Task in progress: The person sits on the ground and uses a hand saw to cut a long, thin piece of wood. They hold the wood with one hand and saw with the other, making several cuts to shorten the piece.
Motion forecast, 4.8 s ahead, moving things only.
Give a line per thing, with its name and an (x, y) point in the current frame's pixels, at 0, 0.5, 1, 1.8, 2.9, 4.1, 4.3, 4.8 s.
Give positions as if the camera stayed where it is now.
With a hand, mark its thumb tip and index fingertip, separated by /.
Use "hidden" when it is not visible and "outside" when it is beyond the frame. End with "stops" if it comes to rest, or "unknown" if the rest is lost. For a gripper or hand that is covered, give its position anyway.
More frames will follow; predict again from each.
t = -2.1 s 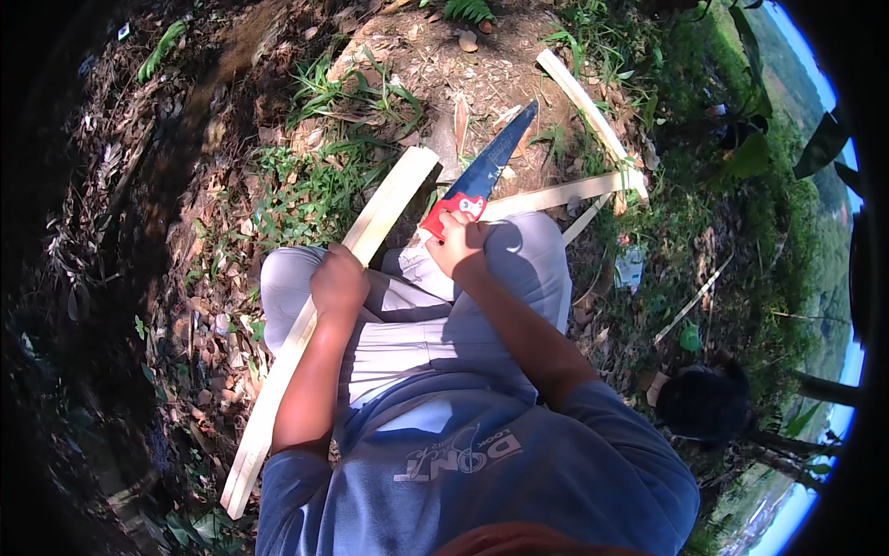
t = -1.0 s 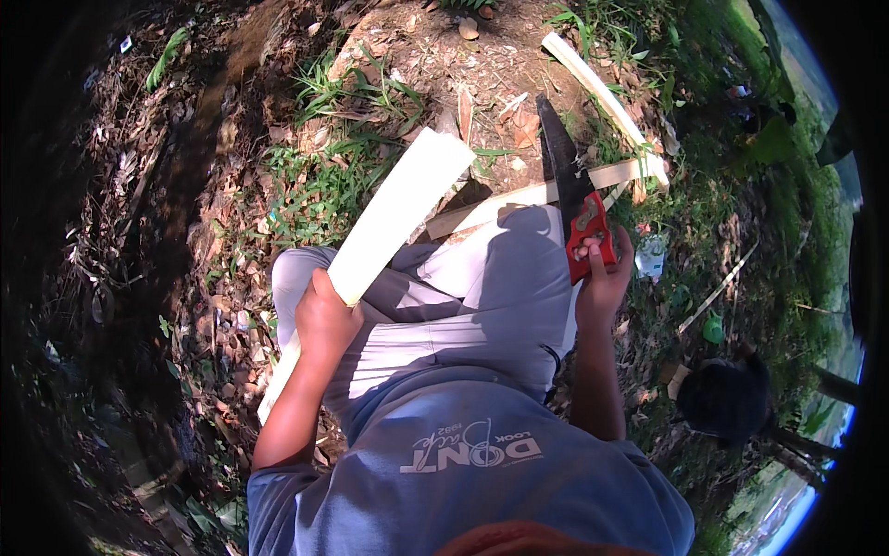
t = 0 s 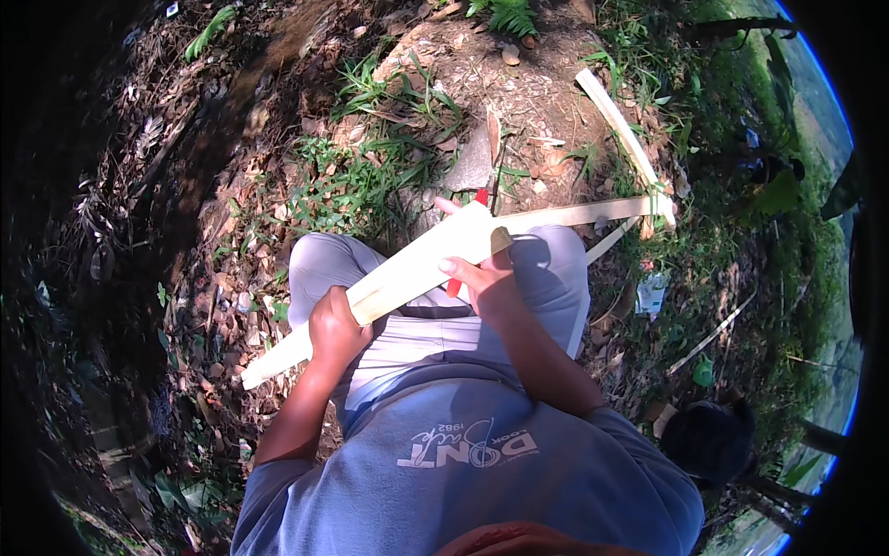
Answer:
hand saw with red handle: (488, 188) (488, 190) (487, 194) (473, 211) (473, 205) (512, 216) (528, 222) (558, 211)
long thin wooden strip: (378, 295) (376, 297) (378, 299) (374, 302) (371, 293) (234, 261) (275, 252) (311, 299)
long thin wooden strip: (375, 288) (373, 290) (375, 292) (370, 296) (368, 288) (237, 254) (281, 248) (306, 295)
left hand: (362, 315)/(347, 302) (364, 313)/(350, 302) (367, 316)/(352, 303) (368, 316)/(355, 300) (427, 283)/(417, 226) (251, 247)/(245, 235) (283, 247)/(271, 232) (358, 243)/(346, 229)
right hand: (440, 256)/(451, 208) (438, 240)/(446, 232) (440, 237)/(444, 236) (434, 291)/(435, 242) (433, 277)/(436, 250) (487, 261)/(518, 212) (525, 269)/(554, 231) (570, 272)/(586, 238)

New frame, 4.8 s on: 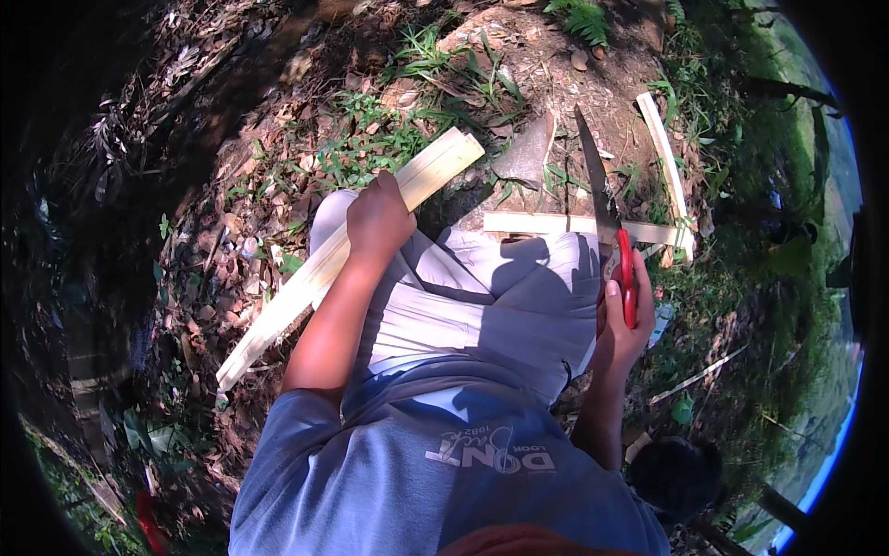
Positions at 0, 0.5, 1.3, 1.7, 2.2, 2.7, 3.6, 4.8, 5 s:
hand saw with red handle: (611, 222) (500, 160) (484, 143) (480, 143) (486, 149) (500, 169) (611, 288) (482, 143) (486, 151)
long thin wooden strip: (333, 257) (325, 266) (326, 265) (324, 265) (327, 264) (328, 261) (332, 258) (317, 268) (316, 267)
long thin wooden strip: (329, 252) (321, 259) (322, 259) (320, 259) (324, 257) (325, 255) (327, 252) (312, 262) (312, 261)
left hand: (396, 208)/(387, 191) (408, 210)/(405, 203) (408, 210)/(403, 203) (408, 210)/(403, 204) (407, 208)/(403, 202) (410, 212)/(407, 205) (405, 210)/(399, 197) stops
right hand: (612, 283)/(631, 254) (526, 208)/(532, 180) (498, 170)/(500, 150) (496, 171)/(499, 152) (504, 178)/(503, 159) (519, 207)/(521, 187) (651, 391)/(657, 348) (496, 168)/(497, 154) (504, 181)/(504, 163)

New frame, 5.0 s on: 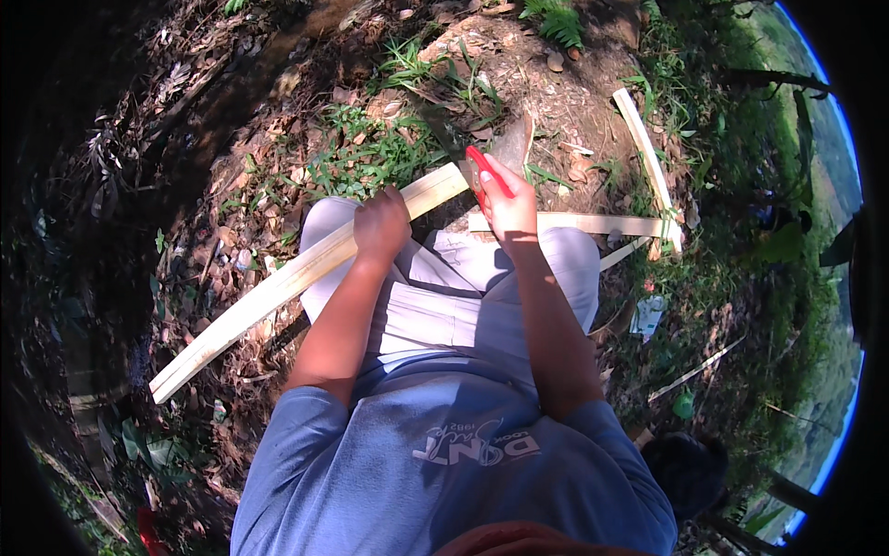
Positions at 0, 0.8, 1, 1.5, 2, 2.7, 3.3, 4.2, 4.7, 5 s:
hand saw with red handle: (464, 149) (603, 300) (565, 254) (448, 236) (441, 216) (441, 216) (441, 216) (459, 226) (483, 186) (512, 147)
long thin wooden strip: (308, 270) (320, 256) (320, 251) (313, 266) (335, 292) (186, 325) (201, 285) (311, 318) (337, 273) (348, 205)
long thin wooden strip: (304, 264) (314, 253) (314, 248) (310, 261) (336, 285) (415, 251) (534, 48) (543, 81) stops
left hand: (392, 210)/(389, 201) (380, 202)/(367, 187) (372, 208)/(355, 190) (354, 227)/(342, 212) (360, 287)/(355, 264) (212, 323)/(199, 289) (210, 284)/(197, 250) (411, 198)/(401, 196) (446, 201)/(409, 204) (374, 198)/(343, 197)
right hand: (484, 178)/(484, 162) (635, 376)/(645, 339) (586, 306)/(596, 272) (451, 298)/(450, 268) (388, 280)/(363, 228) (512, 197)/(495, 192) (668, 152)/(654, 143) (462, 301)/(464, 300) (486, 270)/(499, 267) (559, 271)/(562, 284)

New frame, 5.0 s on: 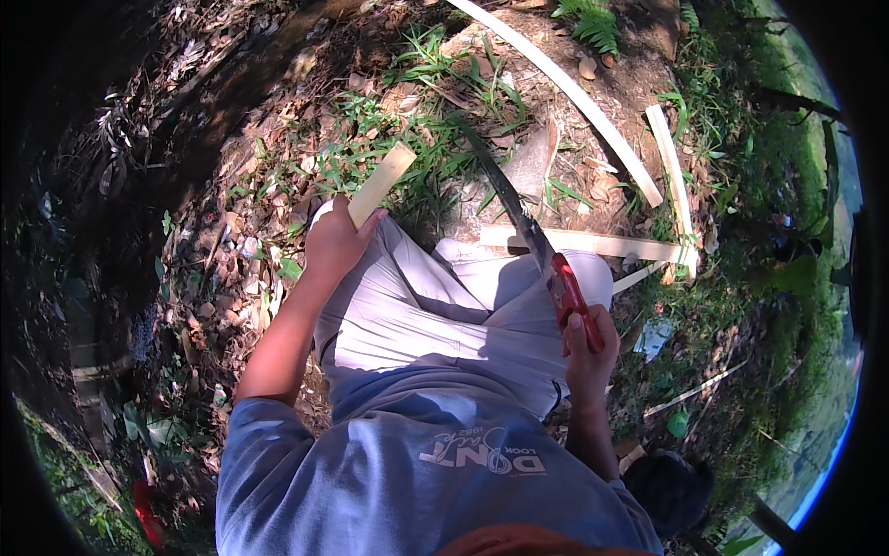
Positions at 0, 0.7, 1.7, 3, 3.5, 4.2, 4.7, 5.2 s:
hand saw with red handle: (535, 239) (164, 396) (517, 191) (617, 137) (604, 117) (586, 107) stops
long thin wooden strip: (354, 215) (308, 280) (345, 267) (384, 243) stops
left hand: (381, 211)/(349, 205) (398, 221)/(394, 212) (492, 186)/(477, 179) (517, 194)/(503, 185) (507, 179)/(493, 170) (508, 180)/(494, 177) stops
right hand: (570, 312)/(571, 324) (569, 267)/(558, 294) (578, 262)/(568, 278) (577, 216)/(571, 230) (571, 189)/(567, 205) (557, 153)/(549, 154) (553, 155)/(548, 141) (554, 163)/(550, 148)

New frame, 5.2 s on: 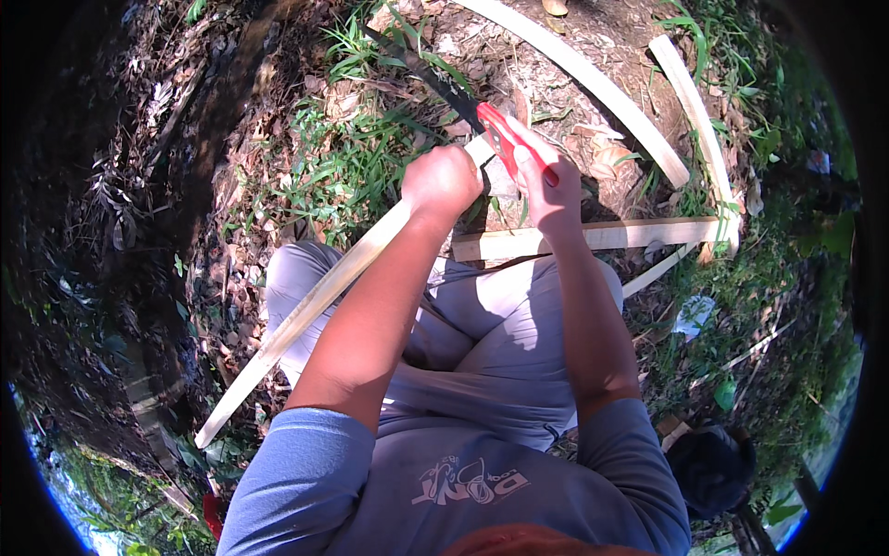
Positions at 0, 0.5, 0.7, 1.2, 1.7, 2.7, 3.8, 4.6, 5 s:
hand saw with red handle: (469, 111) (515, 160) (560, 214) (465, 109) (529, 177) (486, 124) (528, 174) (544, 191) (480, 120)
long thin wooden strip: (336, 281) (337, 280) (339, 279) (331, 277) (326, 270) (329, 269) (329, 279) (326, 287) (319, 298)
right hand: (520, 152)/(513, 128) (584, 219)/(577, 191) (627, 289)/(619, 258) (511, 152)/(505, 126) (580, 242)/(576, 211) (536, 166)/(531, 142) (580, 231)/(575, 202) (609, 261)/(603, 230) (543, 168)/(532, 146)

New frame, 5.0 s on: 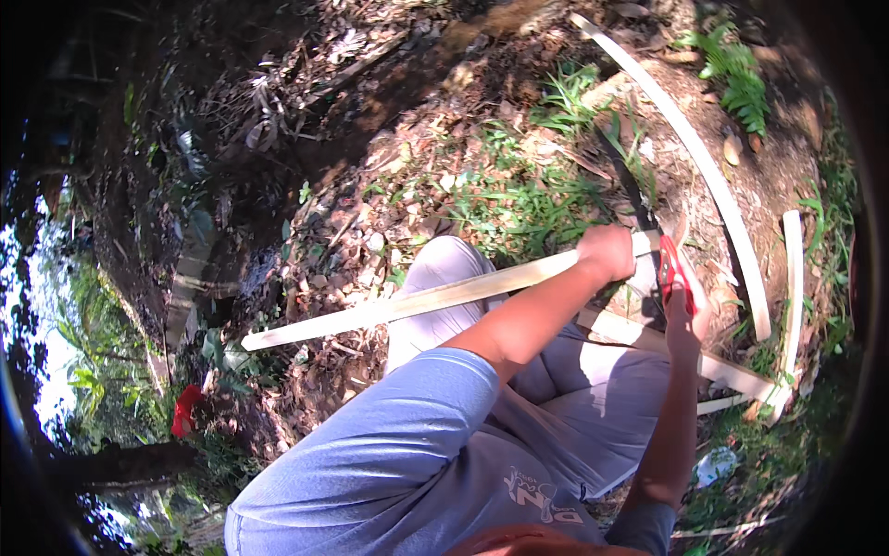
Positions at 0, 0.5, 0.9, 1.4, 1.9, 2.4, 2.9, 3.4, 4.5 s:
hand saw with red handle: (650, 225) (667, 300) (648, 208) (668, 298) (664, 282) (646, 219) (685, 343) (663, 285) (677, 344)
long thin wooden strip: (451, 295) (439, 300) (433, 293) (439, 301) (464, 288) (466, 287) (478, 286) (466, 286) (472, 289)
right hand: (677, 283)/(676, 263) (693, 385)/(701, 357) (676, 256)/(675, 238) (699, 364)/(701, 339) (682, 355)/(689, 335) (666, 270)/(667, 261) (700, 420)/(709, 393) (680, 345)/(680, 331) (689, 418)/(698, 395)

